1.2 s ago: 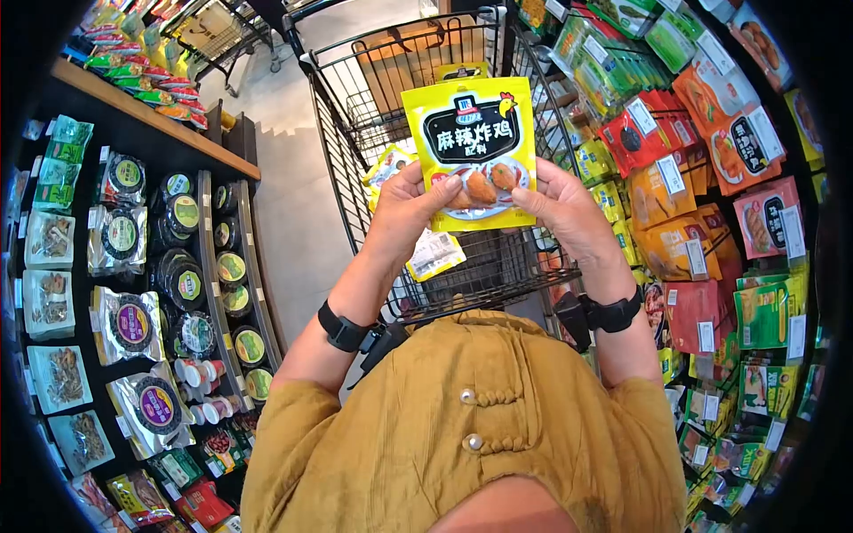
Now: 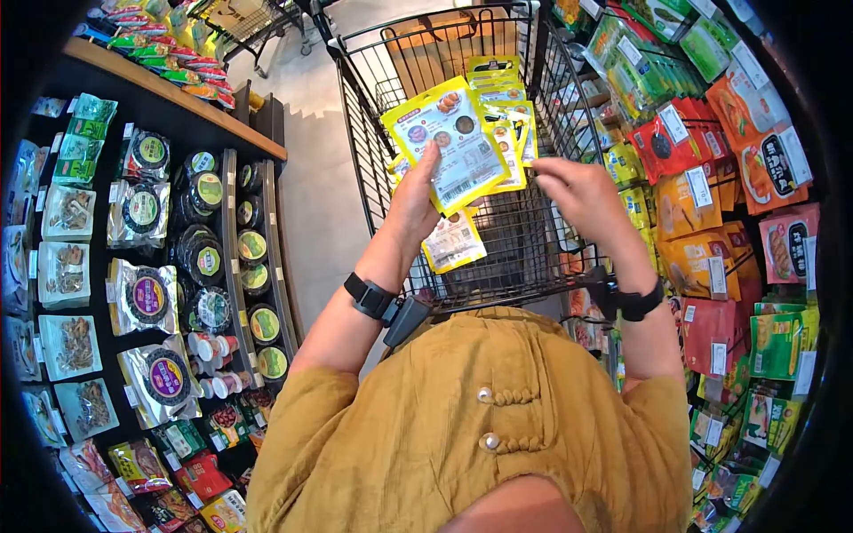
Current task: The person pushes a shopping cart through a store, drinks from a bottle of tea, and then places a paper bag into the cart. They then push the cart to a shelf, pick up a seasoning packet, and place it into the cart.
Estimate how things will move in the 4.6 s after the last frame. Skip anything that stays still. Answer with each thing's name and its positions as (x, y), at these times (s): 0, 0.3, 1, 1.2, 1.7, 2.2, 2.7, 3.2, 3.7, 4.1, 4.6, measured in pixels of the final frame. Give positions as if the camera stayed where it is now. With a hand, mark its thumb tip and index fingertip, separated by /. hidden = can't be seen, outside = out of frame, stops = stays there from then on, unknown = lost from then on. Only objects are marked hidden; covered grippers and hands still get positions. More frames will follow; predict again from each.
yellow fried chicken seasoning packet: (446, 144) (452, 166) (456, 173) (452, 193) (438, 194) (439, 203) (442, 206) stops
left hand: (433, 140)/(455, 137) (430, 155)/(451, 158) (454, 174)/(457, 167) (453, 194)/(450, 185) (438, 202)/(433, 188) (432, 218)/(404, 178) (435, 213)/(417, 181) (438, 214)/(427, 187) (442, 213)/(436, 192) stops
right hand: (544, 181)/(538, 165) (675, 118)/(664, 103) (755, 147)/(744, 132) (772, 147)/(761, 132) (805, 157)/(795, 140) unknown

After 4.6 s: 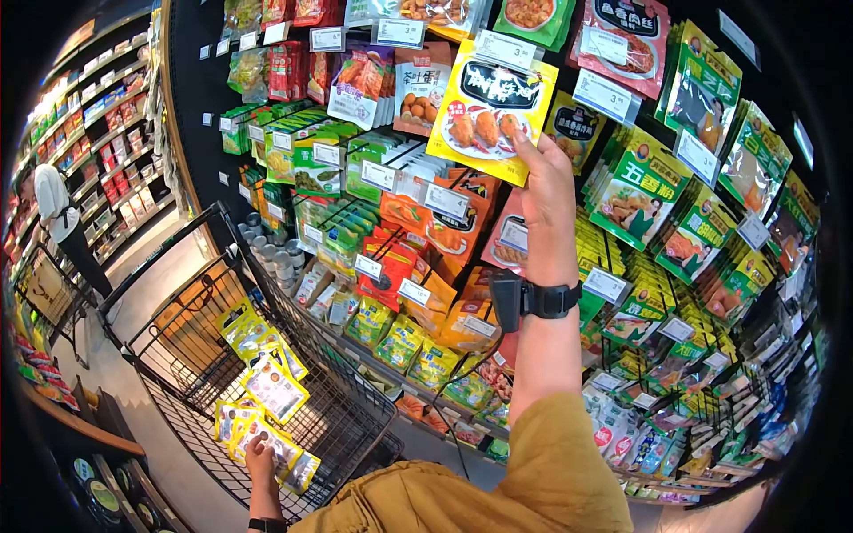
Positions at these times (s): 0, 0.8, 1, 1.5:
yellow fried chicken seasoning packet: (268, 446) (239, 473) stops
yellow fried chicken seasoning packet: (493, 111) (257, 380) (232, 399) (241, 358)
left hand: (271, 449)/(260, 436) (235, 418)/(233, 396) (216, 424)/(215, 407) (203, 409)/(183, 392)
right hand: (518, 128)/(506, 118) (276, 391)/(267, 387) (250, 410)/(241, 407) (255, 378)/(247, 373)

